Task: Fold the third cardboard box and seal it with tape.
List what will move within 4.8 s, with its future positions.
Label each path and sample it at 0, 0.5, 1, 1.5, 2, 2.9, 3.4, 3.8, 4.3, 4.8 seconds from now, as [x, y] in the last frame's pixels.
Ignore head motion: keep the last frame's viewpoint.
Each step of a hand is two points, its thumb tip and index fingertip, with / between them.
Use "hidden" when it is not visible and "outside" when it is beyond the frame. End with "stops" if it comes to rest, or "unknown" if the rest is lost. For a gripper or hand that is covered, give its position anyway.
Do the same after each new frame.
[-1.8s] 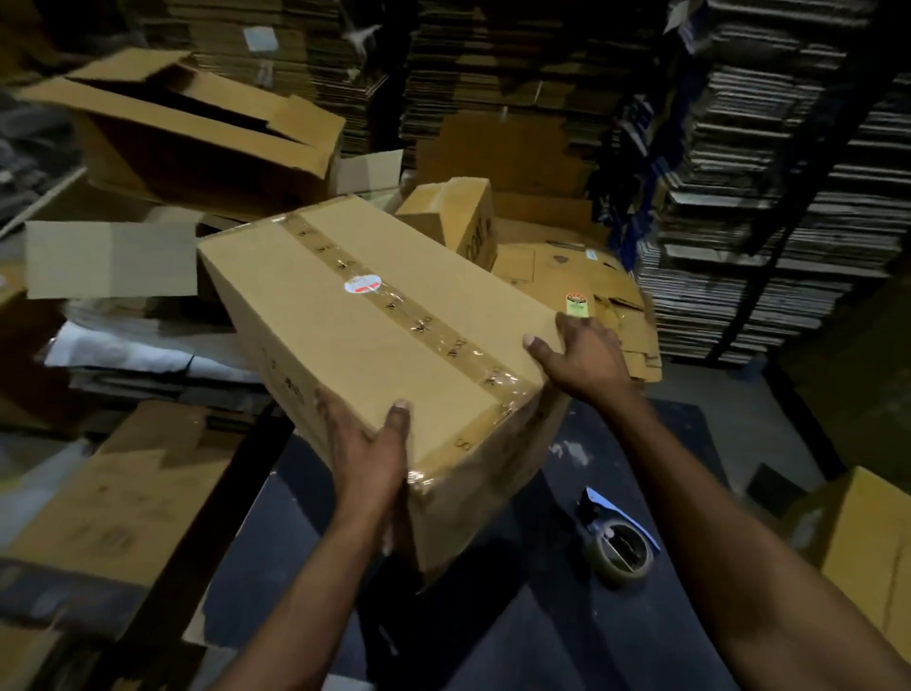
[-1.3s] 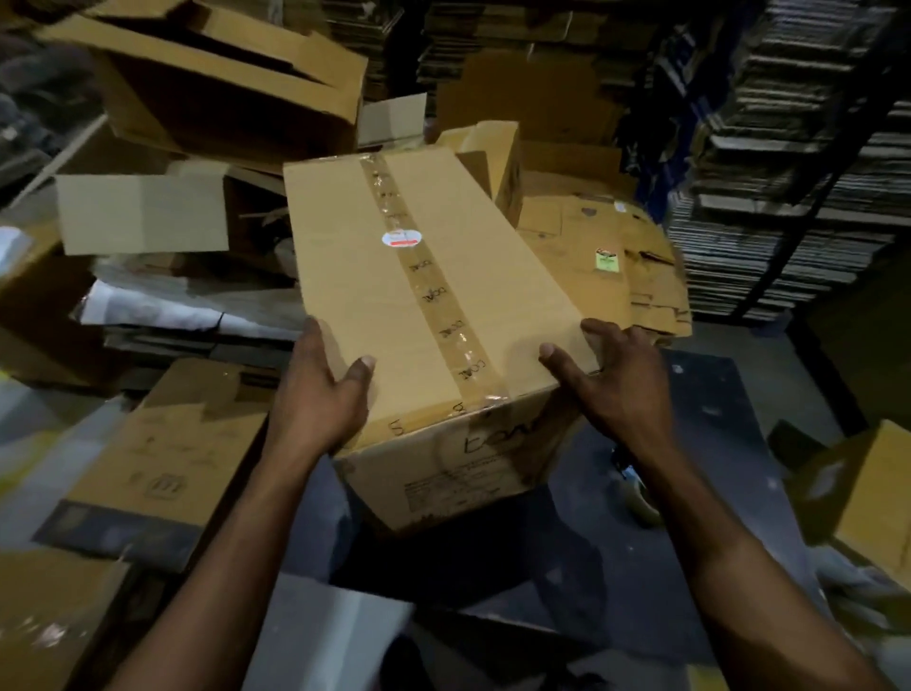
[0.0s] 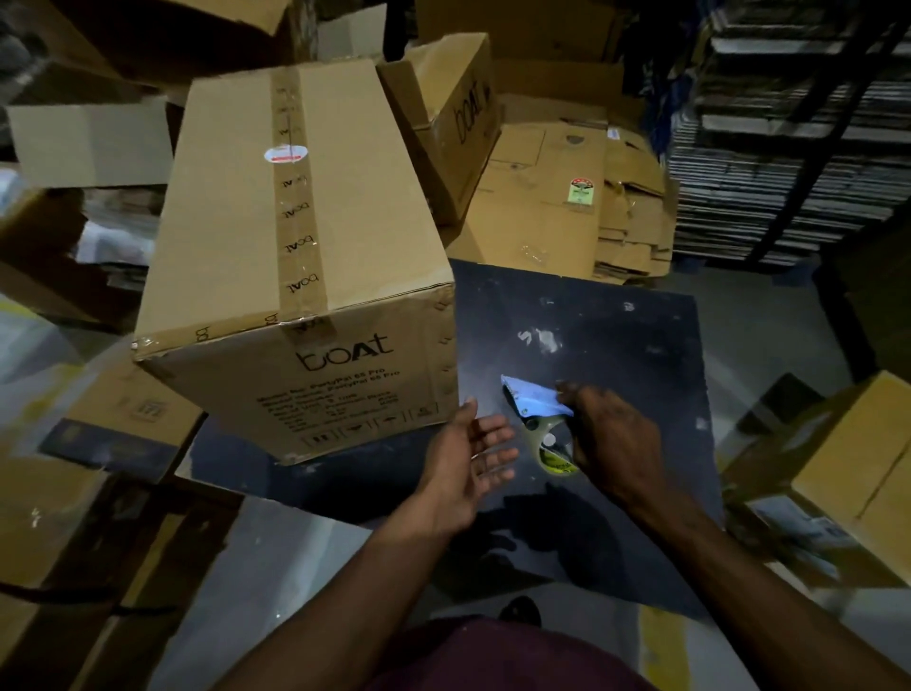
blue tape dispenser with tape roll: [547, 420] [465, 371] [117, 301] [185, 310] [166, 319] [138, 320] [158, 324] [171, 321] [274, 303] [331, 289]
left hand: [473, 398]/[506, 424] [401, 353]/[427, 370] [101, 331]/[113, 313] [86, 362]/[110, 373] [105, 367]/[122, 390] [153, 367]/[160, 401] [163, 370]/[162, 414] [141, 403]/[145, 341] [149, 395]/[158, 342] [291, 362]/[273, 310]
right hand: [563, 428]/[561, 393] [496, 378]/[492, 345] [213, 304]/[118, 263] [227, 319]/[166, 307] [211, 312]/[148, 313] [158, 326]/[152, 320] [208, 326]/[147, 319] [203, 315]/[148, 319] [305, 290]/[252, 290] [357, 277]/[303, 284]

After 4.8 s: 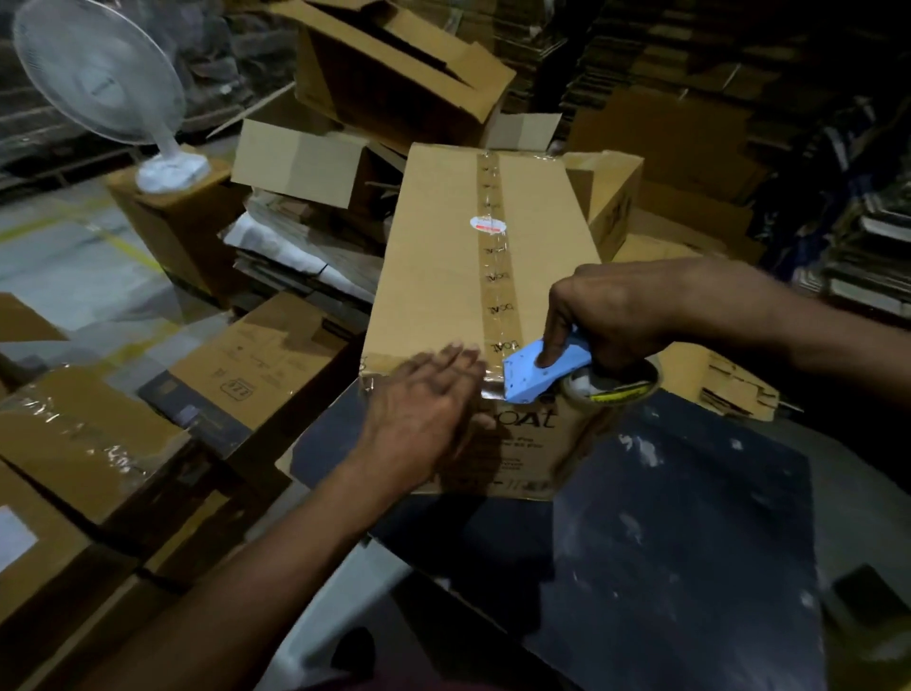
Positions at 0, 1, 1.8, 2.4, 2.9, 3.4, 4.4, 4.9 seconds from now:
large taped boAt cardboard box: [484, 313] [479, 317] [481, 315] [495, 312] [515, 314] [524, 321] stops
blue tape dispenser with tape roll: [572, 370] [663, 360] [651, 380] [703, 397] [721, 416] [769, 421] [752, 412] [766, 399]
left hand: [476, 412]/[473, 361] [430, 389]/[452, 359] [543, 425]/[535, 363] [579, 429]/[559, 372] [638, 421]/[622, 374] [694, 382]/[691, 413] [658, 386]/[664, 410] [610, 354]/[621, 382]
right hand: [594, 366]/[533, 354] [687, 361]/[612, 334] [669, 379]/[608, 361] [723, 401]/[673, 389] [742, 429]/[693, 394] [794, 446]/[764, 390] [777, 441]/[749, 380] [789, 428]/[757, 368]

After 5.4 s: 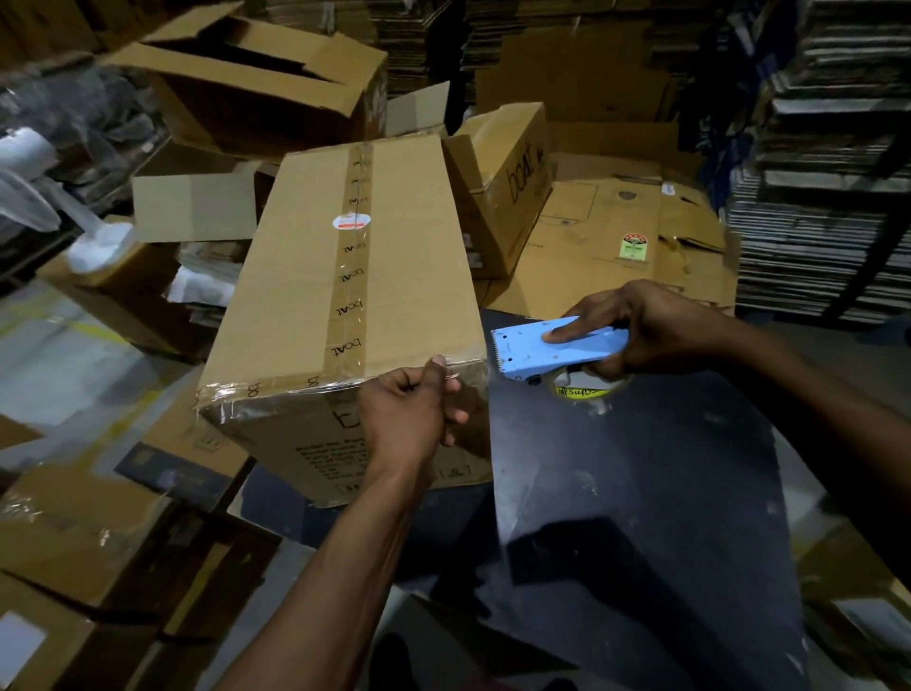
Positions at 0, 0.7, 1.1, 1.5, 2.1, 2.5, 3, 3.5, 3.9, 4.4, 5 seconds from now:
large taped boAt cardboard box: [352, 321] [359, 317] [364, 314] [380, 317] [400, 324] [410, 330] [420, 332] [353, 338] [310, 328] [300, 328] [306, 321]
blue tape dispenser with tape roll: [567, 355] [560, 362] [610, 366] [568, 381] [585, 487] [586, 488] [588, 469] [608, 462] stops
left hand: [437, 359]/[450, 382] [484, 375]/[472, 330] [478, 412]/[477, 339] [484, 413]/[483, 345] [495, 402]/[499, 344] [505, 413]/[493, 374] [520, 348]/[520, 339] [477, 350]/[495, 341] stops
right hand: [591, 370]/[547, 334] [578, 378]/[539, 343] [638, 385]/[591, 349] [602, 372]/[548, 359] [610, 478]/[574, 480] [600, 487]/[573, 480] [608, 458]/[577, 454] [523, 447]/[524, 380] [448, 443]/[483, 388] [417, 470]/[469, 417] [496, 387]/[489, 380]

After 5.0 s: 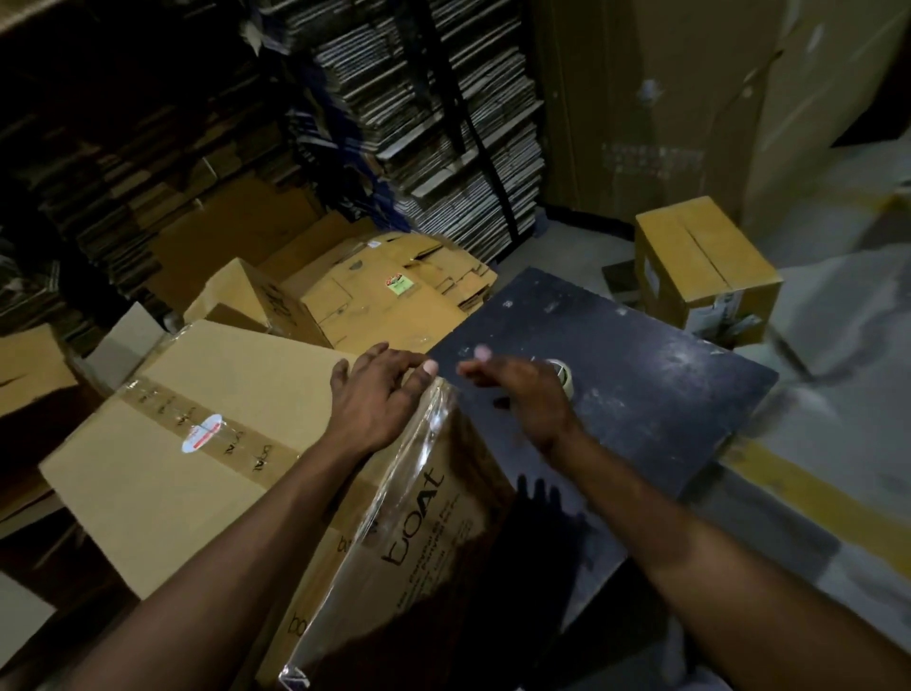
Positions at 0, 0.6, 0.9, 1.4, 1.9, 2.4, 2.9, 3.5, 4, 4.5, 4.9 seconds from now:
large taped boAt cardboard box: [285, 499] [295, 500] [295, 506] [291, 518] [264, 538] [271, 539] [259, 547] [262, 552] [242, 560] [245, 574] [234, 577]
left hand: [427, 359]/[427, 359] [416, 367]/[407, 341] [399, 381]/[392, 355] [285, 488]/[278, 463] outside/[234, 615] outside/[232, 613] outside/[234, 607] outside/[244, 603] outside/[241, 612] outside/[243, 624] [176, 673]/[184, 628]
right hand: [474, 359]/[461, 368] [473, 424]/[466, 409] [427, 386]/[418, 365] [406, 431]/[407, 359] [350, 551]/[326, 495] [322, 602]/[286, 552] [304, 653]/[257, 608] outside/[276, 601] outside/[272, 614] [281, 684]/[276, 615] [283, 563]/[284, 542]

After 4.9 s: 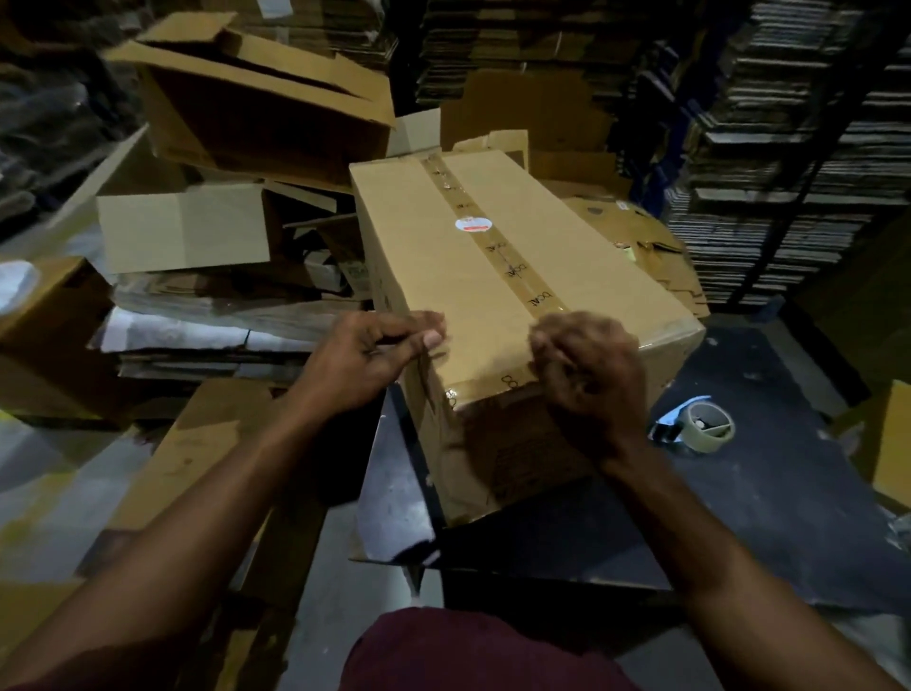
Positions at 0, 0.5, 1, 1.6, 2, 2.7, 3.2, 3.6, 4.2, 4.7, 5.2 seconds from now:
large taped boAt cardboard box: [505, 316] [496, 315] [469, 327] [439, 329] [438, 341] [522, 306] stops
blue tape dispenser with tape roll: [695, 425] [695, 425] [695, 425] [695, 425] [695, 425] [695, 425] [692, 424] [692, 451] [701, 447] [662, 409] [597, 345]
left hand: [433, 337]/[440, 320] [421, 328]/[414, 321] [530, 319]/[496, 300] [265, 346]/[273, 313] [480, 344]/[390, 333] [513, 279]/[492, 238] [640, 333]/[603, 294] [634, 337]/[595, 294] [621, 441]/[654, 451] [592, 399]/[609, 401] [461, 364]/[475, 362]
right hand: [542, 336]/[534, 327] [582, 326]/[607, 335] [574, 273]/[555, 242] [493, 390]/[459, 332] [553, 274]/[572, 266] [663, 244]/[653, 242] [696, 412]/[670, 392] [692, 441]/[692, 430] [713, 472]/[709, 414] [659, 415]/[662, 383] [591, 360]/[539, 319]

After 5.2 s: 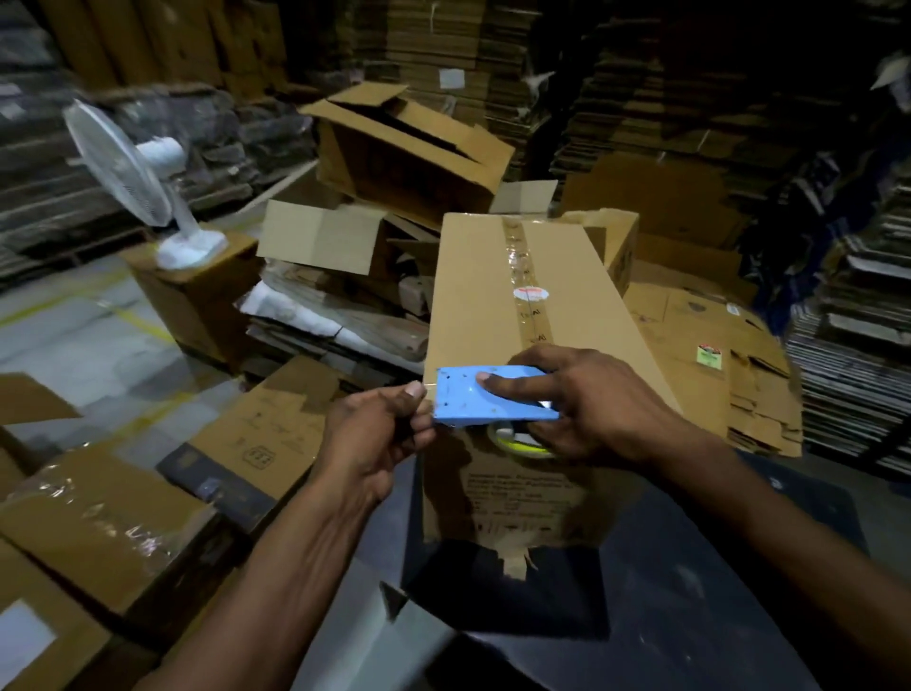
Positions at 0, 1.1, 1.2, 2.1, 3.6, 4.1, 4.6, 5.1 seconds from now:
large taped boAt cardboard box: [534, 370] [534, 370] [534, 370] [530, 362] [520, 369] [520, 368] [510, 365] [505, 362]
blue tape dispenser with tape roll: [501, 406] [507, 399] [505, 402] [508, 402] [675, 413] [694, 410] [719, 410] [772, 414]
left hand: [415, 391]/[424, 393] [408, 409]/[402, 421] [415, 414]/[409, 429] [428, 447]/[454, 398] [467, 441]/[486, 396] [469, 435]/[486, 394] [461, 451]/[474, 384] [609, 467]/[594, 417]
right hand: [509, 421]/[477, 372] [511, 401]/[466, 371] [509, 402]/[466, 375] [528, 398]/[478, 379] [671, 415]/[617, 391] [695, 411]/[637, 390] [697, 414]/[662, 399] [763, 422]/[702, 389]

